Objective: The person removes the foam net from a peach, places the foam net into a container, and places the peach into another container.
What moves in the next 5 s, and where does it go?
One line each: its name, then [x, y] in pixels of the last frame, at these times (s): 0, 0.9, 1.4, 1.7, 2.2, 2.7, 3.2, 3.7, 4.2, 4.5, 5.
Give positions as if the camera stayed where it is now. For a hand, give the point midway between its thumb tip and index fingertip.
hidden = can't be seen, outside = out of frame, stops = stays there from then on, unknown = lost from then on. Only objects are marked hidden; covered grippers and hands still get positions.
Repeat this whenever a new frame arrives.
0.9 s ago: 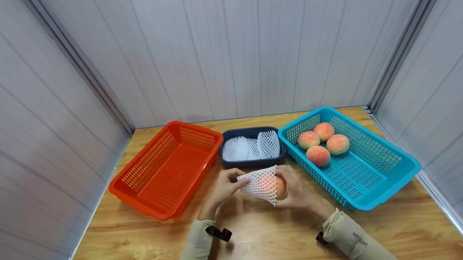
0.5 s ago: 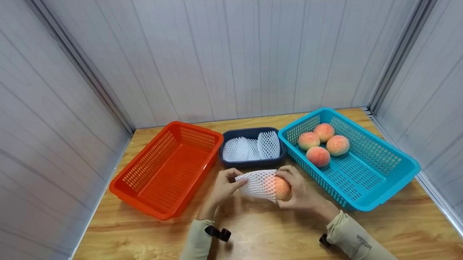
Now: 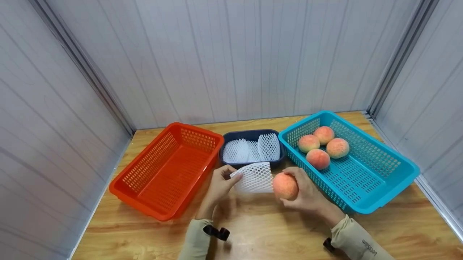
peach: [285, 186] [284, 191] [283, 191] [282, 190] [280, 191] [279, 192] [280, 191] [286, 187] [308, 158] [315, 142] [318, 127]
white foam net: [254, 178] [245, 147] [248, 142] [250, 143] stops
left hand: [238, 174] [234, 148] [241, 142] [244, 142] [246, 148] [258, 153] [260, 155] [261, 154] [280, 161] [299, 165] [313, 170]
right hand: [280, 185] [278, 190] [276, 190] [276, 189] [273, 190] [272, 192] [273, 191] [279, 186] [300, 156] [307, 140] [311, 124]

